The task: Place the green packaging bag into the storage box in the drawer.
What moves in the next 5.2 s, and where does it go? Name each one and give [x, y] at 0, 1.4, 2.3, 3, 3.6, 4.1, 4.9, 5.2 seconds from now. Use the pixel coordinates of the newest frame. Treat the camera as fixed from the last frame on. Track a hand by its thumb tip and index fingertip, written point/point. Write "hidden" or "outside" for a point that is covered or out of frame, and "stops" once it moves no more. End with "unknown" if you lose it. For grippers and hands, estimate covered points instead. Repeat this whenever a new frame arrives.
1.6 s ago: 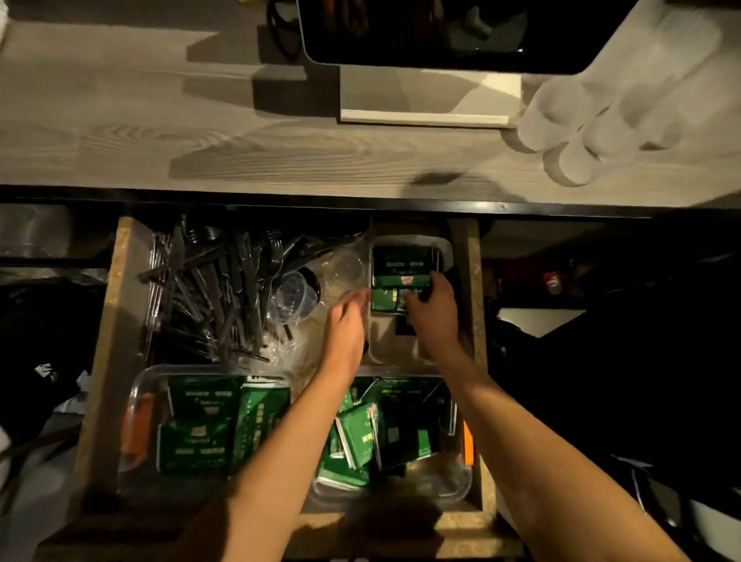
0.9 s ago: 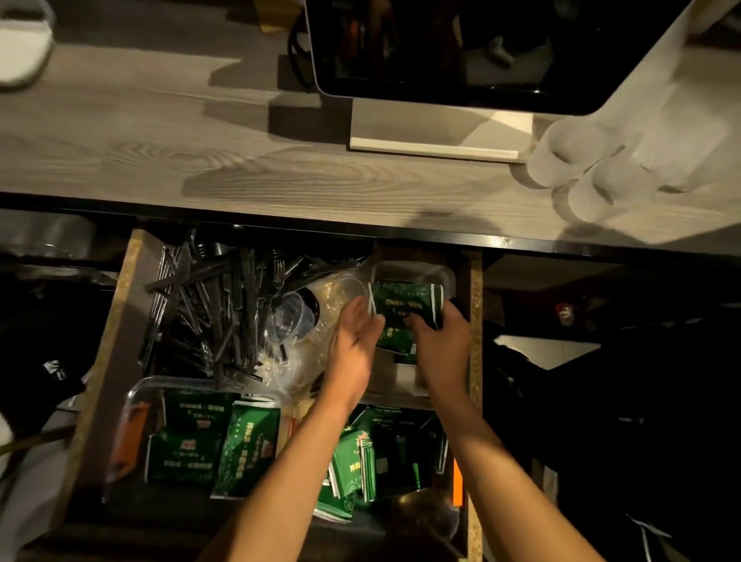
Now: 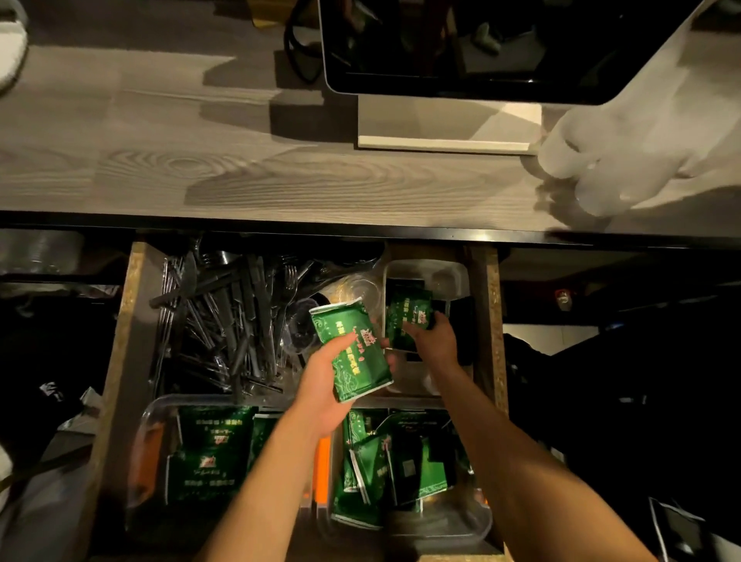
stack of green packets: [352, 350] [406, 373] [356, 362] [362, 378] [359, 432] [275, 541] outside outside
left hand: [362, 339]/[374, 331] [420, 342]/[405, 346] [362, 342]/[362, 340] [372, 348]/[353, 348] [403, 411]/[374, 398] [297, 475]/[264, 413] outside/[94, 486] outside/[135, 537]
right hand: [405, 325]/[420, 318] [422, 371]/[427, 344] [400, 337]/[435, 318] [442, 351]/[435, 342] [405, 430]/[385, 409] [360, 456]/[331, 438] [109, 544]/[75, 549] outside/[51, 517]

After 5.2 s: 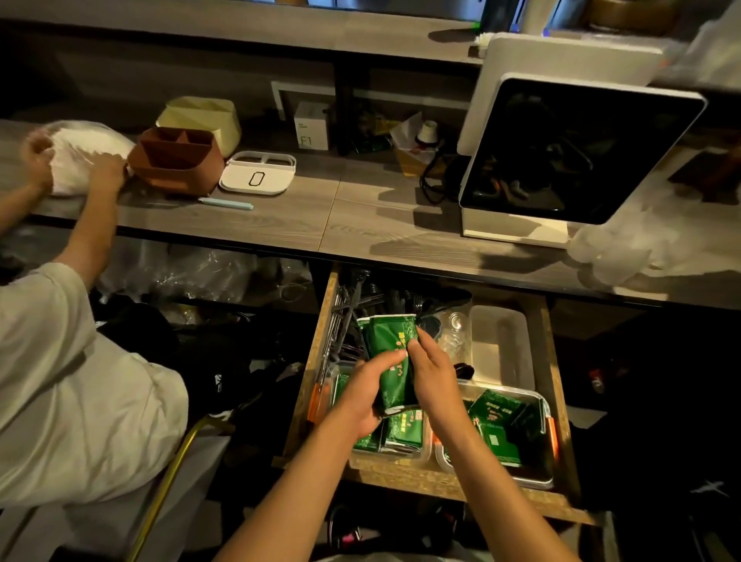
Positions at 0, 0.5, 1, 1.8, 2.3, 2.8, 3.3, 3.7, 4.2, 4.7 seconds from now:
stack of green packets: [391, 359] [427, 359] [394, 365] [363, 404] [365, 393] stops
left hand: [412, 356]/[413, 354] [408, 356]/[405, 351] [379, 342]/[378, 342] [353, 388]/[333, 383] [344, 389]/[334, 365] [360, 383]/[358, 380] [355, 370]/[353, 378] [420, 367]/[431, 368] [472, 397]/[477, 400] [519, 402]/[504, 391]
right hand: [405, 334]/[394, 331] [445, 344]/[467, 329] [428, 326]/[420, 330] [379, 402]/[395, 396] [377, 386]/[395, 379] [382, 386]/[387, 381] [377, 364]/[373, 372] [451, 380]/[436, 382] [530, 418]/[541, 415] [540, 414]/[541, 414]

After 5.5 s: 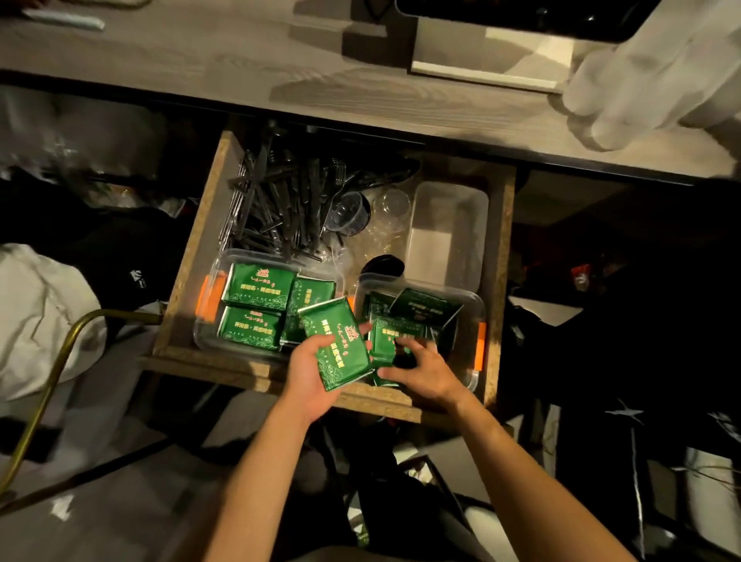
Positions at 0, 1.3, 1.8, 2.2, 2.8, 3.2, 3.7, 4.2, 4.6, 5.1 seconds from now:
stack of green packets: [337, 342] [382, 312] [409, 309] [404, 329] [363, 332] [356, 335] [381, 331] [346, 331] [354, 333] [363, 324]
left hand: [336, 339]/[356, 325] [382, 306]/[368, 302] [398, 289]/[410, 292] [414, 308]/[421, 309] [370, 317]/[364, 318] [354, 315]/[343, 314] [383, 293]/[372, 298] [343, 307]/[325, 310] [354, 311]/[331, 310] [353, 300]/[332, 298]
right hand: [378, 375]/[396, 342] [439, 295]/[424, 294] [417, 293]/[414, 287] [414, 304]/[414, 327] [402, 348]/[422, 317] [413, 321]/[416, 322] [399, 307]/[403, 287] [391, 353]/[408, 309] [422, 326]/[428, 322] [457, 301]/[442, 307]

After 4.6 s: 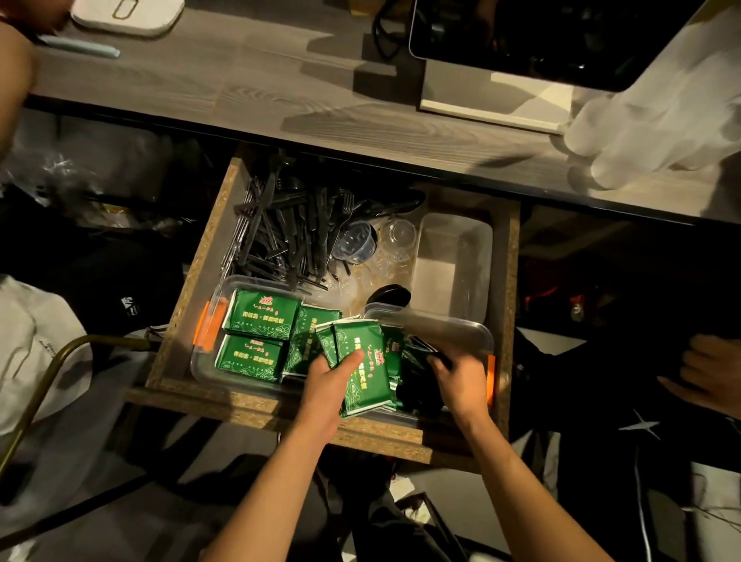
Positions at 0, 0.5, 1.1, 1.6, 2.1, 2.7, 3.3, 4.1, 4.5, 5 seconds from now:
stack of green packets: [359, 365] [369, 356] [389, 377] [341, 359] [304, 346] [251, 360] [250, 357] [257, 355] [258, 354] [253, 358]
left hand: [363, 343]/[337, 341] [363, 332]/[339, 328] [388, 363]/[393, 364] [325, 321]/[310, 304] [273, 310]/[260, 299] [224, 336]/[217, 314] [218, 342]/[226, 332] [244, 324]/[257, 326] [241, 312]/[252, 335] [229, 326]/[250, 333]
right hand: [430, 358]/[436, 354] [471, 336]/[457, 341] [410, 344]/[394, 341] [357, 373]/[349, 338] [314, 335]/[315, 316] [267, 356]/[287, 332] [266, 349]/[288, 348] [266, 353]/[267, 333] [263, 354]/[266, 338] [263, 332]/[269, 344]

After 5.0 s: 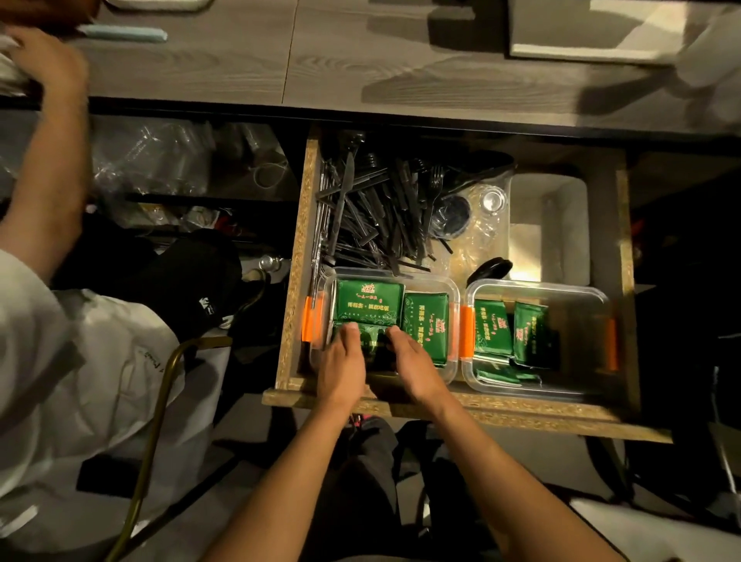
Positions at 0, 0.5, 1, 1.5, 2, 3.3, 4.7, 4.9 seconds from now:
stack of green packets: [509, 331] [509, 331] [494, 325] [528, 322] [491, 317] [476, 327] [446, 336] [444, 336]
left hand: [353, 320]/[362, 323] [474, 314]/[489, 314] [519, 309]/[508, 303] [553, 301]/[495, 298] [522, 310]/[539, 301] [523, 316]/[494, 319] [493, 317]/[431, 317] [483, 316]/[430, 323]
right hand: [387, 322]/[381, 331] [518, 316]/[501, 315] [502, 335]/[498, 341] [582, 312]/[562, 338] [553, 324]/[544, 330] [525, 313]/[494, 317] [504, 360]/[519, 315] [507, 359]/[520, 340]

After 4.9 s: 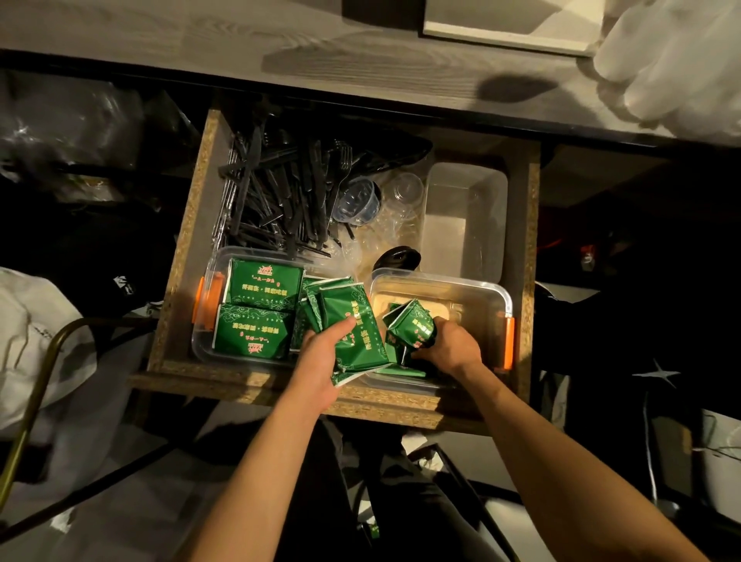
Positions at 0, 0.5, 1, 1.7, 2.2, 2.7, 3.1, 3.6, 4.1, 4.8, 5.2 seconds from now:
stack of green packets: [347, 327] [379, 308] [444, 295] [487, 319] [473, 277] [436, 274] [438, 271] [437, 243] [472, 295] [502, 312] [469, 318]
left hand: [360, 305]/[327, 312] [395, 280]/[340, 294] [489, 293]/[416, 283] [507, 345]/[447, 304] [466, 265]/[468, 273] [428, 250]/[454, 276] [440, 253]/[382, 256] [441, 247]/[420, 253] [446, 239]/[427, 260] [557, 289]/[496, 254] [396, 247]/[380, 267]
right hand: [411, 354]/[430, 335] [457, 282]/[475, 269] [527, 243]/[502, 260] [573, 233]/[547, 233] [510, 237]/[488, 243] [436, 292]/[425, 251] [439, 304]/[444, 256] [451, 255]/[438, 252] [465, 310]/[496, 223] [545, 240]/[504, 254] [573, 252]/[517, 294]

